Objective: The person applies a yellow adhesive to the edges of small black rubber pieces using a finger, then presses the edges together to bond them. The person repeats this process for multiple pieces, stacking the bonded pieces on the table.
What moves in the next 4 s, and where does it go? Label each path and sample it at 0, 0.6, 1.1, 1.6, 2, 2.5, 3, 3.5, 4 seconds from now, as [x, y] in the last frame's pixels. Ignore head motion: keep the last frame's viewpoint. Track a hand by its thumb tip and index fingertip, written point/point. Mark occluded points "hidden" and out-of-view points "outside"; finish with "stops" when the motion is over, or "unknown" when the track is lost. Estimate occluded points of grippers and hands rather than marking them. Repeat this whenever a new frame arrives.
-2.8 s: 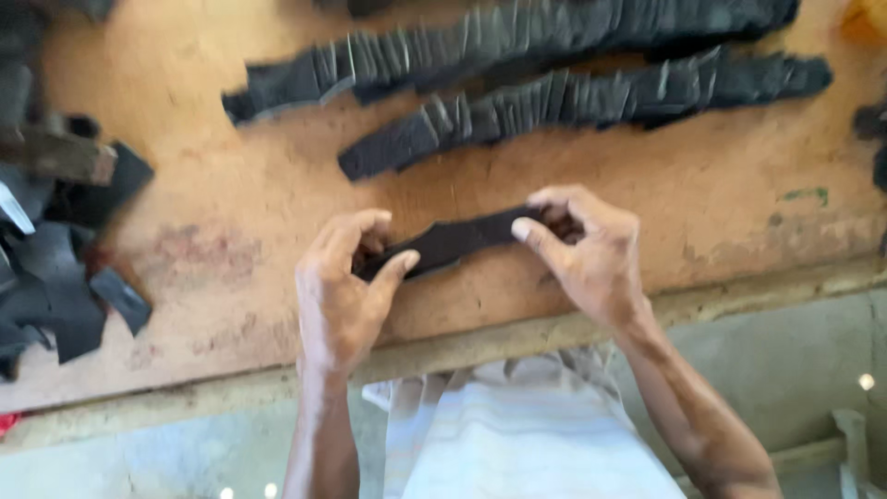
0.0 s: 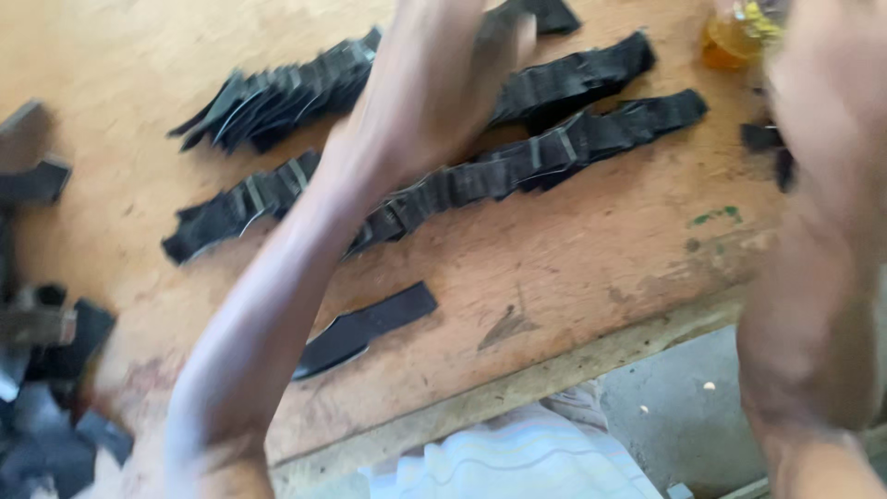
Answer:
curved black rubber piece: hidden [458, 357] [460, 373] [466, 346] [456, 329] [444, 364] [462, 358] stops
short black rubber piece: hidden [487, 393] [502, 324] [501, 317] [500, 312] [541, 295] [553, 285] stops
left hand: [518, 49]/[518, 10] [351, 342]/[366, 308] [485, 340]/[504, 303] [472, 316]/[469, 277] [432, 308]/[437, 299] [458, 333]/[469, 312] [487, 326]/[501, 305] [494, 328]/[507, 304] [493, 323]/[506, 299]
right hand: [776, 18]/[756, 13] [537, 374]/[527, 370] [511, 337]/[491, 314] [503, 327]/[497, 282] [507, 290]/[500, 286] [535, 307]/[532, 285] [534, 300]/[536, 281] stops

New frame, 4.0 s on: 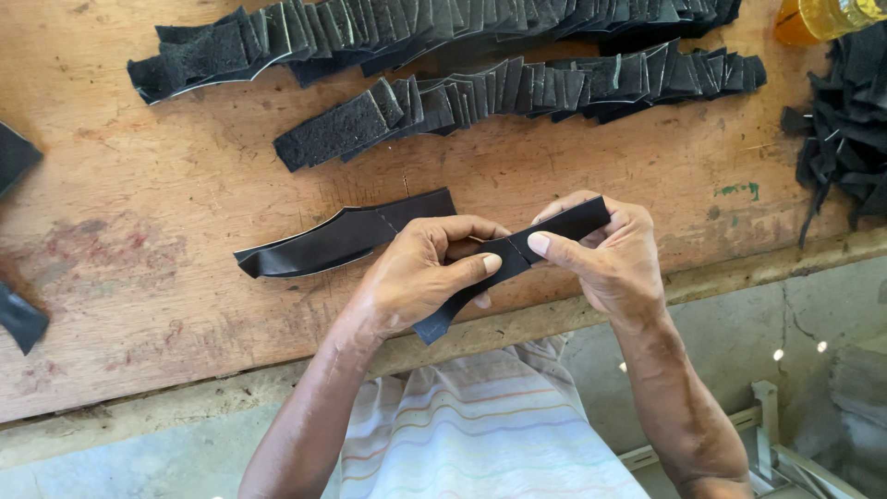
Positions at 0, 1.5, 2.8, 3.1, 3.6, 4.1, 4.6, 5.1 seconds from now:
curved black rubber piece: [462, 294] [457, 294] [451, 295] [450, 298] [501, 283] [566, 294] [554, 280] [555, 282]
short black rubber piece: [561, 229] [554, 223] [547, 227] [540, 228] [518, 206] [480, 202] [471, 212] [468, 213]
left hand: [498, 262]/[510, 241] [496, 270]/[507, 248] [497, 260]/[511, 260] [490, 261]/[505, 263] [493, 257]/[506, 233] [502, 244]/[486, 201] [501, 229]/[486, 205] [495, 232]/[482, 213]
right hand: [540, 240]/[543, 223] [536, 234]/[539, 216] [519, 242]/[510, 236] [507, 247]/[501, 238] [513, 269]/[510, 235] [541, 260]/[523, 248] [535, 248]/[531, 236] [539, 253]/[526, 232]

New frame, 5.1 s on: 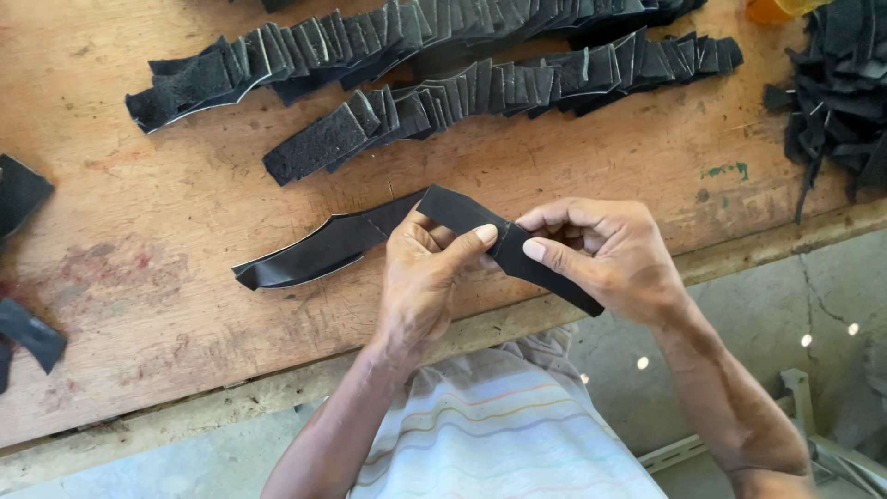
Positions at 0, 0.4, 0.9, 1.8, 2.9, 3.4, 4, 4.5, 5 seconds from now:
curved black rubber piece: [550, 276] [554, 277] [557, 285] [560, 289] [532, 304] [511, 306] [419, 296] [353, 244] [349, 255]
short black rubber piece: [460, 215] [460, 217] [463, 214] [471, 215] [465, 222] [480, 204] [486, 270] [419, 216] [403, 220]
left hand: [487, 231]/[474, 214] [486, 230]/[473, 212] [486, 228]/[476, 207] [496, 235]/[488, 207] [497, 245]/[503, 232] [493, 256]/[487, 225] [425, 282]/[435, 267] [365, 280]/[339, 221] [356, 285]/[326, 222]
right hand: [532, 248]/[519, 229] [537, 244]/[520, 226] [535, 235]/[517, 229] [528, 254]/[517, 245] [507, 263]/[504, 261] [522, 260]/[517, 237] [503, 252]/[501, 217] [441, 242]/[438, 188] [431, 251]/[421, 188]

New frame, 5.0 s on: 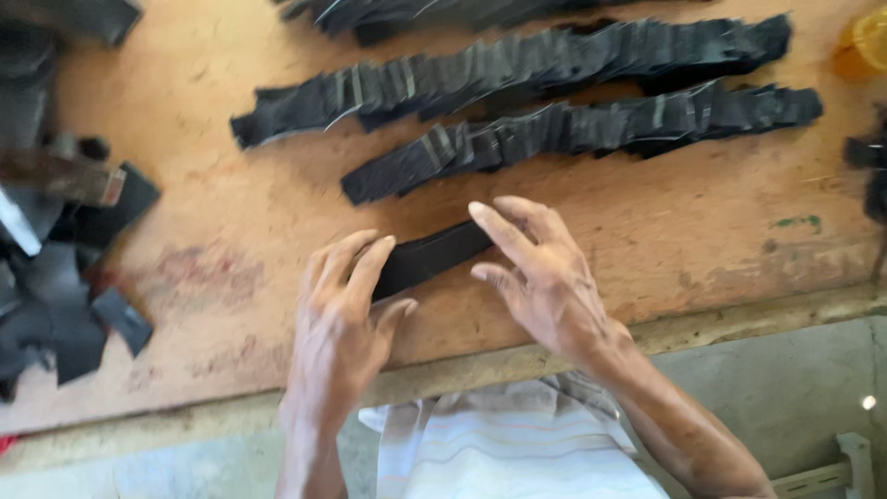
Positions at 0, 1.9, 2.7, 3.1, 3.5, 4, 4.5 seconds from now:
curved black rubber piece: [398, 269] [352, 286] stops
curved black rubber piece: hidden [664, 133] [536, 240] [535, 257] [523, 264] [501, 260] [495, 285]
short black rubber piece: hidden hidden hidden hidden [529, 282] [572, 255] [572, 243]
left hand: [407, 301]/[387, 240] outside [547, 256]/[552, 197] [531, 247]/[528, 234] [537, 257]/[532, 228] [491, 254]/[482, 241] [511, 259]/[514, 246]
right hand: [481, 274]/[478, 214] [730, 101]/[717, 110] [551, 261]/[552, 234] [550, 265]/[553, 262] [552, 264]/[561, 263] [594, 228]/[594, 235] [574, 251]/[574, 219]

